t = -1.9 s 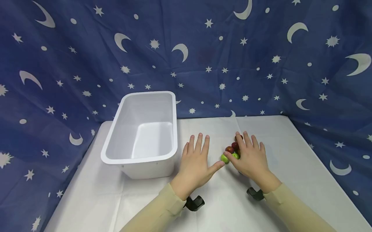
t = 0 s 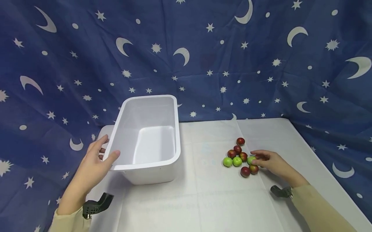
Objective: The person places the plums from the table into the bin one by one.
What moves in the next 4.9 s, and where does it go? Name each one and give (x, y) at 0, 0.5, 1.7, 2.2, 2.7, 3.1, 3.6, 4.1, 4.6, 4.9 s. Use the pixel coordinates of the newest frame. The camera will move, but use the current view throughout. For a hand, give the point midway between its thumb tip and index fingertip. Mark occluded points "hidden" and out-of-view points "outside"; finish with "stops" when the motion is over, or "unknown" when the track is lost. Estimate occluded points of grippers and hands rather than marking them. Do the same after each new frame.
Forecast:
green plum: (252, 160) (251, 160) (241, 138) (218, 137) (190, 129) (169, 128) (161, 138) (141, 139) (144, 146) (144, 147)
left hand: (113, 143) (109, 146) (110, 145) (109, 149) stops
right hand: (250, 156) (250, 157) (240, 138) (217, 136) (189, 128) (168, 126) (158, 138) (139, 142) (142, 149) (142, 149)

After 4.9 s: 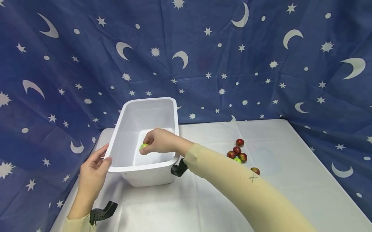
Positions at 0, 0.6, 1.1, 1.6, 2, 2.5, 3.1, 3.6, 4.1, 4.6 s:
red-yellow plum: (256, 171) (256, 171) (256, 171) (256, 171) (256, 171) (254, 171) (244, 151) (190, 110) (136, 105) (129, 123)
right hand: (142, 151) (142, 143) (187, 133) (230, 157) (246, 167) (249, 172) (240, 152) (190, 112) (139, 106) (131, 125)

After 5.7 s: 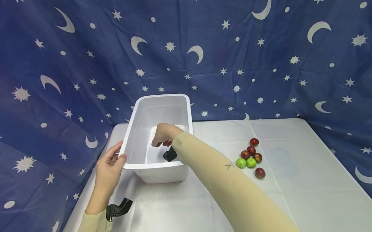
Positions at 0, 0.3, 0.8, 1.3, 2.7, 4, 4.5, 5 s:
red-yellow plum: (156, 144) (161, 151) stops
red-yellow plum: (257, 157) (257, 157) (257, 157) (257, 157) (257, 157) (259, 156) (261, 146) (253, 135)
right hand: (155, 145) (153, 141) (158, 109) (188, 112) (259, 151) (256, 156) (260, 146) (252, 135)

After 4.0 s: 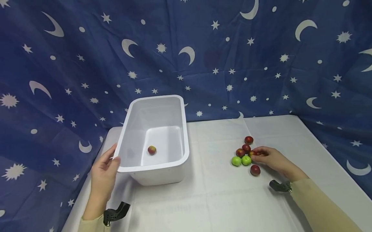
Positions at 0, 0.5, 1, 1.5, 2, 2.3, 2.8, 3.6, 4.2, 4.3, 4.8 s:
red-yellow plum: (253, 154) (255, 144) (247, 133) (245, 131) (224, 119) (205, 108) (160, 99) (139, 123) (145, 137) (144, 138) (154, 153)
right hand: (251, 154) (254, 144) (245, 133) (242, 131) (221, 119) (202, 108) (161, 100) (142, 125) (153, 138) (154, 138) (149, 136)

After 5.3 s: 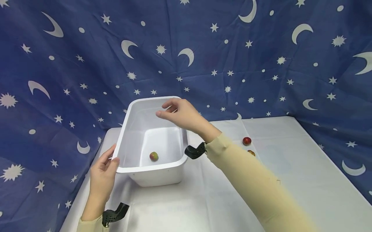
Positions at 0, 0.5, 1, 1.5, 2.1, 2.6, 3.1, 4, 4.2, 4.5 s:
dark red plum: (251, 153) (251, 153) (251, 153) (251, 153) (251, 154) (250, 154) (251, 152) (215, 125) (200, 117) (175, 104)
right hand: (160, 112) (199, 123) (233, 137) (246, 146) (247, 152) (247, 154) (247, 151) (212, 124) (197, 116) (172, 104)

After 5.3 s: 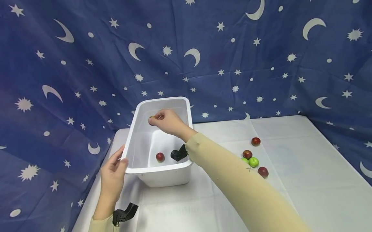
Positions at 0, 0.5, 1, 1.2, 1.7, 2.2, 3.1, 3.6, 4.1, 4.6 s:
dark red plum: (152, 121) (157, 141) (159, 144) (164, 160) hidden hidden hidden hidden hidden hidden
right hand: (151, 121) (157, 142) (158, 145) (158, 143) (158, 124) (182, 117) (231, 146) (254, 157) (260, 169) (260, 173)

